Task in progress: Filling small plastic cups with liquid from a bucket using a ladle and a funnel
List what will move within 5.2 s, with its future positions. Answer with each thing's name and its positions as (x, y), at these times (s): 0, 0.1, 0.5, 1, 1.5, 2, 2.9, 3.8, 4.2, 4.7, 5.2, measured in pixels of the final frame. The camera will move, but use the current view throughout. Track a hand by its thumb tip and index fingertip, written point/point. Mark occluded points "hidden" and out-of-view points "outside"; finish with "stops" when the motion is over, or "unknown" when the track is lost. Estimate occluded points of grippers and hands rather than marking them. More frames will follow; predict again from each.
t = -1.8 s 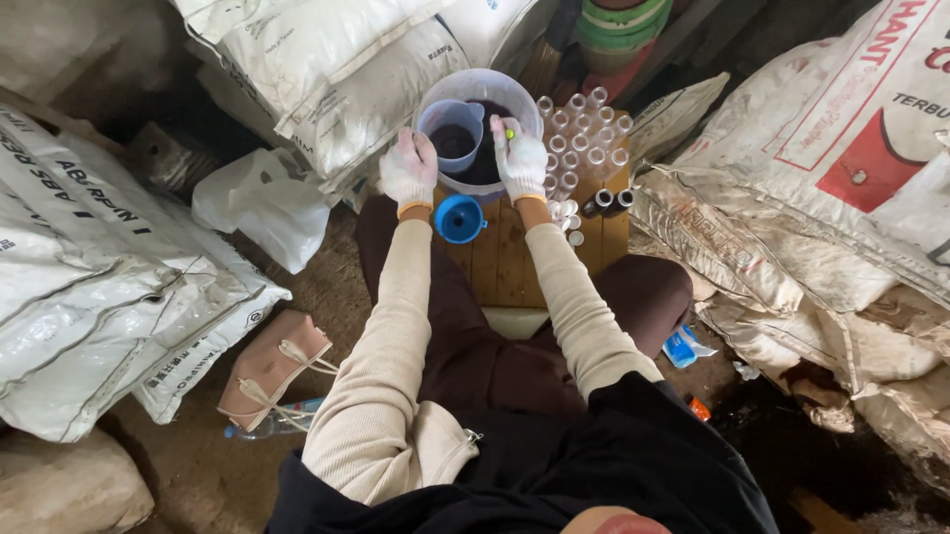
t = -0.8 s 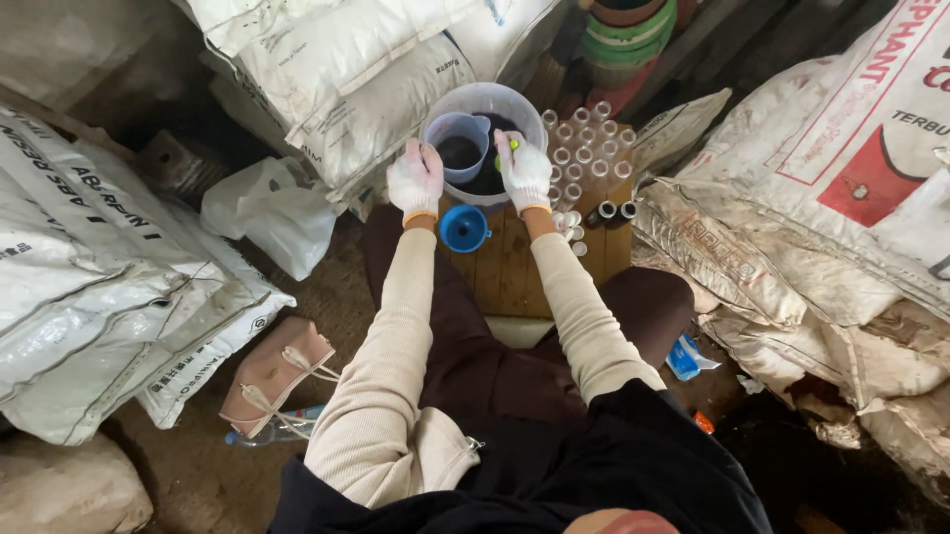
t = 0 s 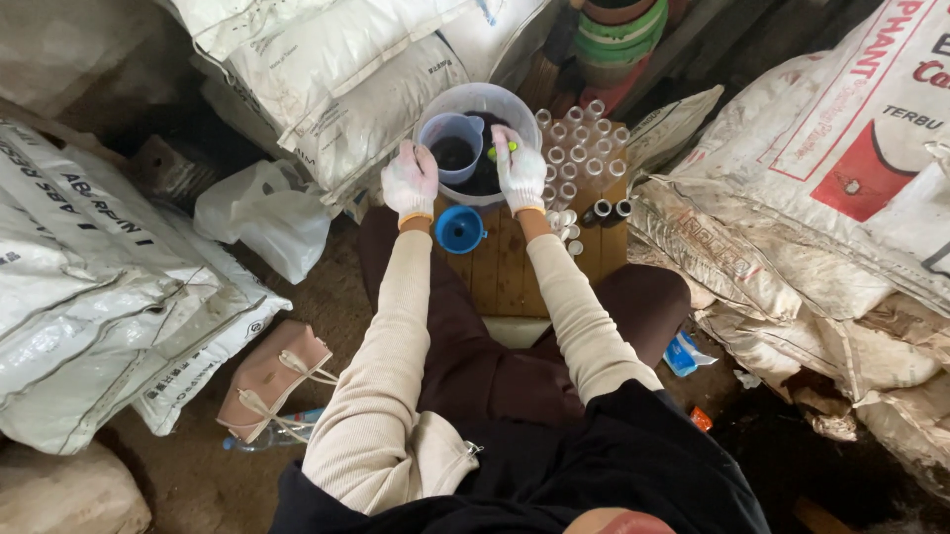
right hand: (498, 133)/(495, 130) (496, 134)/(496, 132) (502, 131)/(498, 141) (497, 134)/(500, 147) (496, 134)/(503, 148) (498, 131)/(500, 142) stops

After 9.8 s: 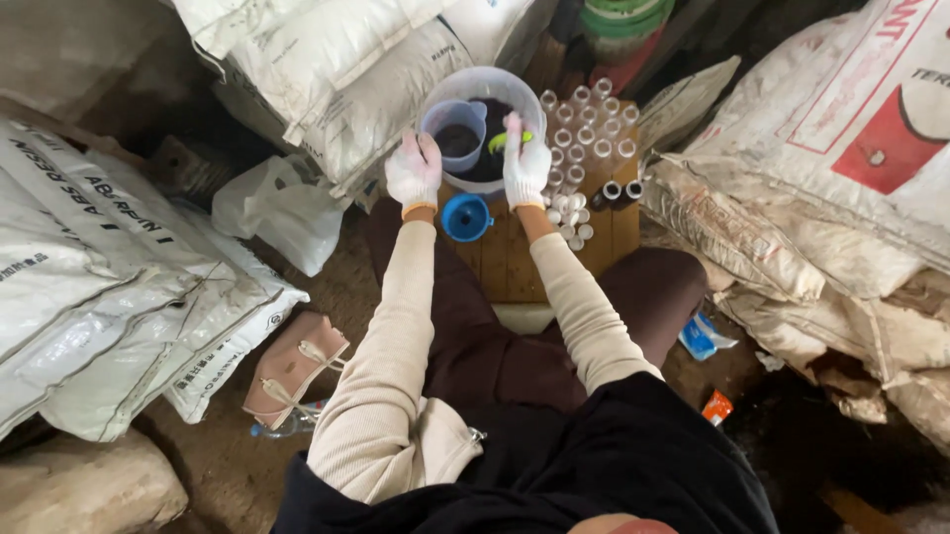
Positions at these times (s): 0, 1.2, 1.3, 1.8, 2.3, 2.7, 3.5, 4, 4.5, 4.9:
green plastic ladle: (503, 138) (531, 108) (524, 109) (510, 105) (496, 93) (496, 84) (521, 95) (493, 121) (511, 128) (508, 115)
right hand: (515, 118)/(506, 123) (602, 82)/(577, 84) (597, 85)/(571, 87) (573, 98)/(561, 89) (563, 103)/(545, 95) (564, 112)/(554, 103) (563, 127)/(560, 111) (504, 126)/(499, 119) (517, 98)/(513, 109) (509, 91)/(504, 94)

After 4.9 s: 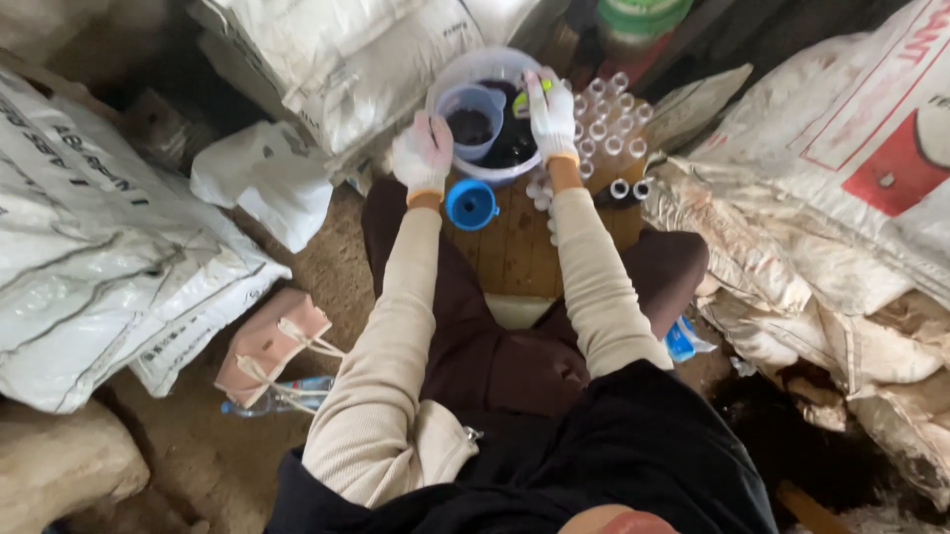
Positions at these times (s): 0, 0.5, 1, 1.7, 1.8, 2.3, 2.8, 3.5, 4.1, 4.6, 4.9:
right hand: (530, 74)/(523, 78) (537, 71)/(527, 80) (527, 80)/(520, 88) (552, 73)/(537, 81) (550, 73)/(538, 77) (559, 75)/(542, 78) (560, 78)/(543, 80) (548, 81)/(533, 90) (544, 84)/(532, 90) (550, 85)/(539, 87) (560, 83)/(547, 83)

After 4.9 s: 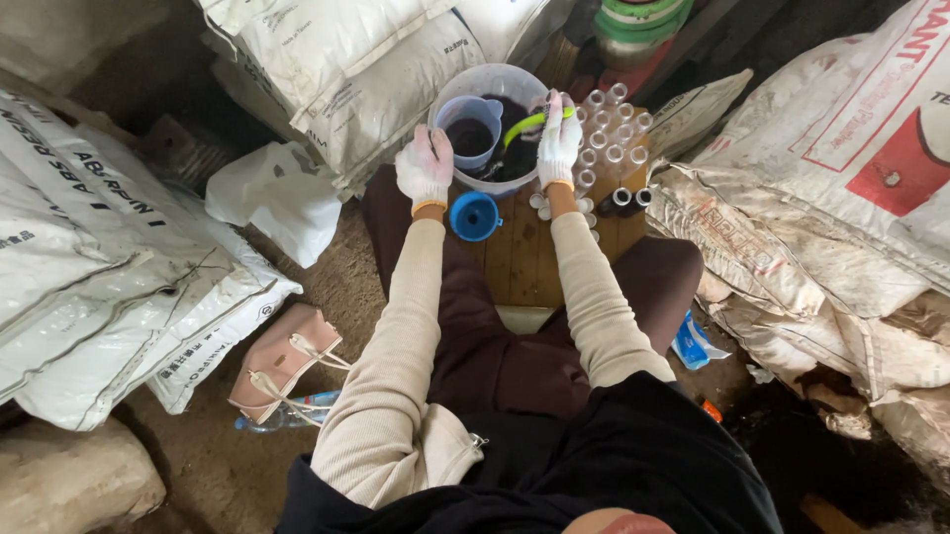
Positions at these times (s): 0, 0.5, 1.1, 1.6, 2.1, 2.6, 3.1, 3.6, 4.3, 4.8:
green plastic ladle: (530, 122) (530, 127) (533, 125) (555, 123) (565, 108) (539, 112) (534, 116) (533, 111) (531, 100) (528, 92)
right hand: (558, 96)/(545, 96) (555, 97)/(546, 97) (559, 100)/(547, 101) (611, 103)/(605, 92) (644, 85)/(621, 87) (612, 84)/(598, 83) (603, 96)/(590, 95) (598, 96)/(583, 94) (600, 91)/(587, 89) (592, 99)/(580, 94)

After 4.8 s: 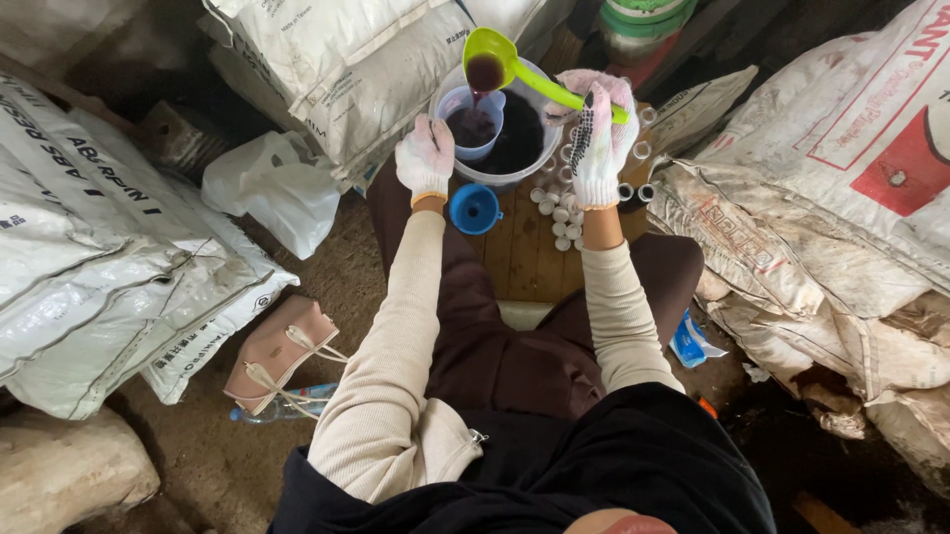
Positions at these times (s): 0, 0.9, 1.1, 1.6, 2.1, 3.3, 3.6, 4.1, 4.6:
green plastic ladle: (533, 80) (513, 90) (513, 96) (532, 110) (529, 143) (531, 119) (534, 138) (538, 141) (540, 104)
right hand: (598, 88)/(586, 83) (552, 141)/(541, 129) (558, 141)/(546, 132) (551, 109)/(544, 101) (555, 123)/(548, 124) (544, 128)/(539, 119) (536, 127)/(529, 124) (583, 113)/(576, 113) (560, 116)/(555, 105)

